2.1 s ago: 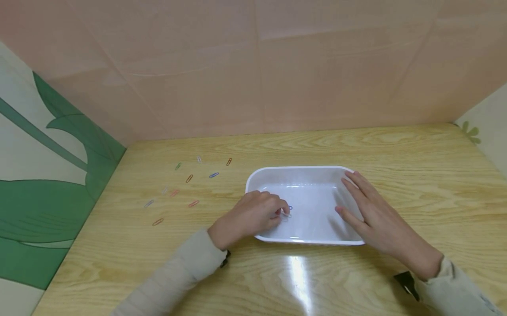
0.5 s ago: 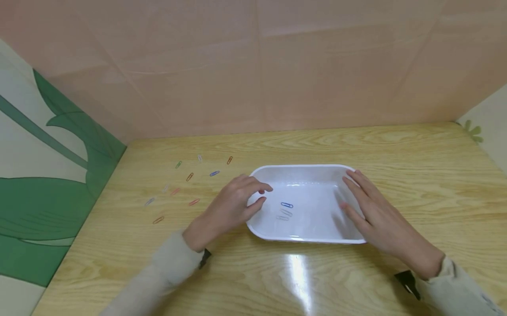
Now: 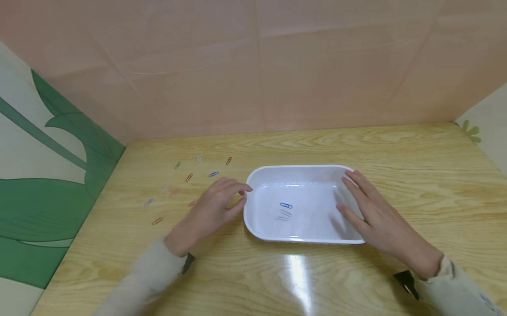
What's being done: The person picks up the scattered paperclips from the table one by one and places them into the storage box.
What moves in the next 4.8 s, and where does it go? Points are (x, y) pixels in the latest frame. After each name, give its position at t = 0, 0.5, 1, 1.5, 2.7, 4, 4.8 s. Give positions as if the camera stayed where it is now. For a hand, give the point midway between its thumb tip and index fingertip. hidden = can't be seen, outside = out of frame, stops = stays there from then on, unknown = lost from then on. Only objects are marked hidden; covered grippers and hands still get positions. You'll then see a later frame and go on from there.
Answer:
left hand: (258, 196) (242, 195) (223, 194) (213, 196) (205, 203) (204, 207) (211, 201)

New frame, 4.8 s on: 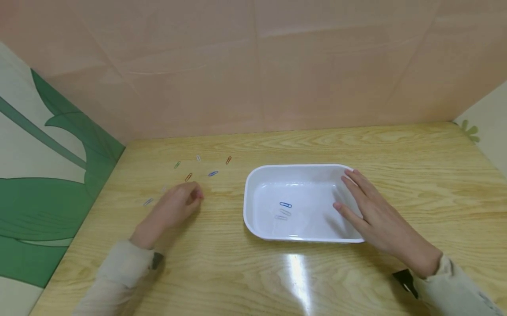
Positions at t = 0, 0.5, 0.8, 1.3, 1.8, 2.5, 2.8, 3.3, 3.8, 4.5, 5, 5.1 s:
pink paperclip: (200, 198) (210, 192) (218, 189) (229, 185) (247, 182) (269, 182) (279, 183) (284, 186) (283, 189) (282, 194) (280, 198) (280, 198)
left hand: (210, 200) (220, 193) (227, 191) (239, 187) (256, 184) (279, 184) (287, 185) (294, 188) (292, 190) stops

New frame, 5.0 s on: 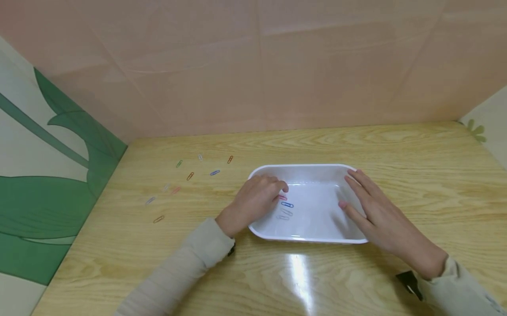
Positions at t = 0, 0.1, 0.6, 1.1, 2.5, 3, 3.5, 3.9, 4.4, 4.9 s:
left hand: (291, 193) (292, 193) (295, 191) (279, 185) (225, 192) (209, 196) (195, 201) (185, 207) (179, 212) (172, 220)

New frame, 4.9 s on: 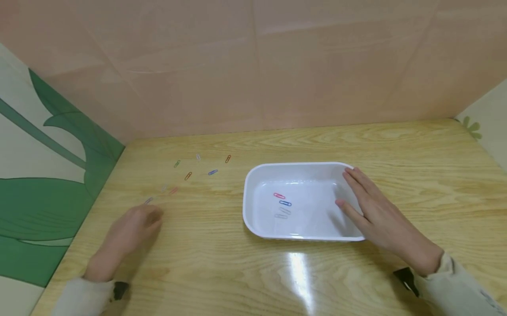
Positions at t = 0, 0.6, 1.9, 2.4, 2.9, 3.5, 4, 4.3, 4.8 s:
red paperclip: hidden (159, 221) (190, 208) (205, 200) (219, 196) (235, 193) (256, 193) (269, 195) (284, 200)
left hand: (170, 220) (168, 225) (198, 209) (215, 202) (230, 198) (246, 194) (265, 195) (276, 196) (294, 201)

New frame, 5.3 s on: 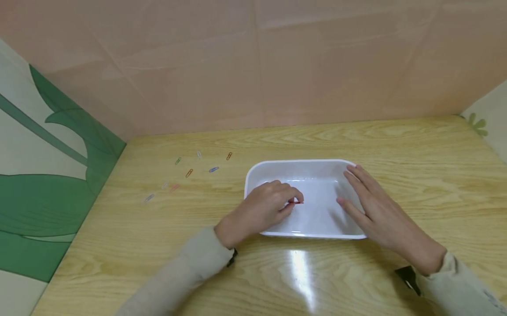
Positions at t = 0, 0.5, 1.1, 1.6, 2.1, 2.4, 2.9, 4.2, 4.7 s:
red paperclip: (296, 203) (301, 209) (301, 213) (297, 217) stops
left hand: (307, 204) (311, 209) (309, 212) (307, 208) (304, 200) (295, 193) (271, 181) (237, 169) unknown

